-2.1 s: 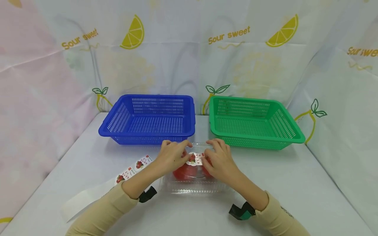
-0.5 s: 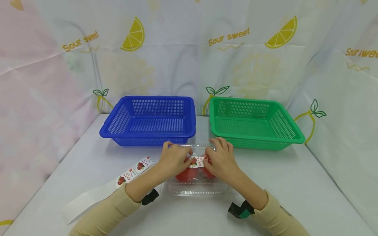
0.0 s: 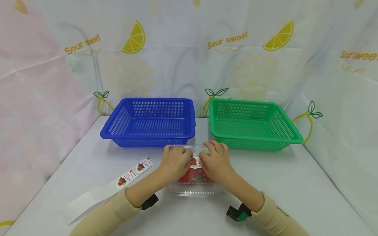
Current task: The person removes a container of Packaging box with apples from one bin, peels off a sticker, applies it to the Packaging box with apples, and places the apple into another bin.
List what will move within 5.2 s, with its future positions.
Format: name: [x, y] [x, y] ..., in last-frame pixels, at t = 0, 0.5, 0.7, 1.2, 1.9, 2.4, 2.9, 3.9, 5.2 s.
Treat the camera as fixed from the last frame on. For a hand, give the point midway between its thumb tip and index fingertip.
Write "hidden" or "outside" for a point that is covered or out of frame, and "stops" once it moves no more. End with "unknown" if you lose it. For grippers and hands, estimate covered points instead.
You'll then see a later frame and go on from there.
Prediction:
left hand: [188, 161] [193, 166] [195, 168] [198, 171] [194, 171] [192, 172] [190, 174] [187, 175] [163, 164]
right hand: [200, 161] [194, 164] [194, 167] [194, 169] [197, 171] [200, 171] [202, 172] [205, 172] [227, 156]

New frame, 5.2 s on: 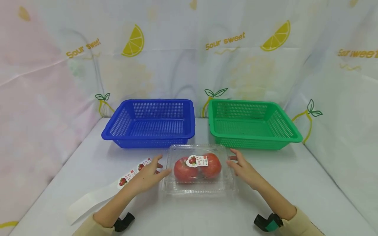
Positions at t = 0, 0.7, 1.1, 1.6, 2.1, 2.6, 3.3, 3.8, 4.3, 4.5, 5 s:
clear plastic box of red fruit: [198, 170] [198, 170] [198, 169] [198, 170] [199, 170] [202, 168] [212, 166] [222, 160] [230, 154] [233, 151] [242, 146]
white fruit label sticker: [197, 161] [198, 162] [198, 162] [197, 161] [198, 161] [202, 160] [212, 156] [223, 151] [232, 144] [235, 141] [244, 137]
left hand: [163, 164] [166, 174] [165, 174] [164, 174] [166, 175] [168, 174] [178, 170] [187, 163] [192, 153] [194, 146] [202, 140]
right hand: [226, 155] [224, 164] [223, 168] [224, 168] [225, 169] [230, 169] [241, 167] [250, 160] [263, 160] [269, 158] [274, 153]

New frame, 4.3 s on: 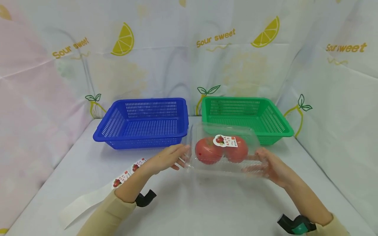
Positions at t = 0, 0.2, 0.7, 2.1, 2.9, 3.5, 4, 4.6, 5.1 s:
clear plastic box of red fruit: [223, 151] [227, 148] [236, 143] [241, 138] [241, 127] [246, 114] [248, 110] [243, 113] [239, 116]
white fruit label sticker: [225, 141] [228, 138] [237, 134] [243, 129] [243, 118] [249, 104] [249, 101] [242, 105] [238, 110]
left hand: [186, 151] [187, 145] [196, 138] [206, 133] stops
right hand: [256, 156] [261, 154] [266, 149] [265, 141] [269, 129] [273, 118] [272, 112] [264, 108] [259, 110]

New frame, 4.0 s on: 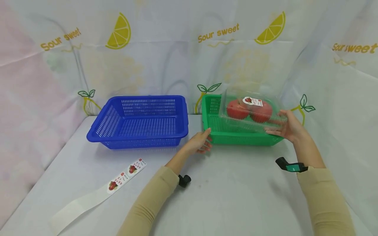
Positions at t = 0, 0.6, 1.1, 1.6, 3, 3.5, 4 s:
clear plastic box of red fruit: [251, 111] [245, 113] [241, 115] [239, 117] stops
white fruit label sticker: [253, 102] [244, 104] [239, 109] [238, 111] [240, 114] stops
left hand: [208, 135] [209, 135] [209, 136] [208, 135] [208, 134] [207, 134] [200, 142]
right hand: [276, 113] [267, 108] [262, 110] [260, 111] [266, 108] [265, 112] [254, 119]

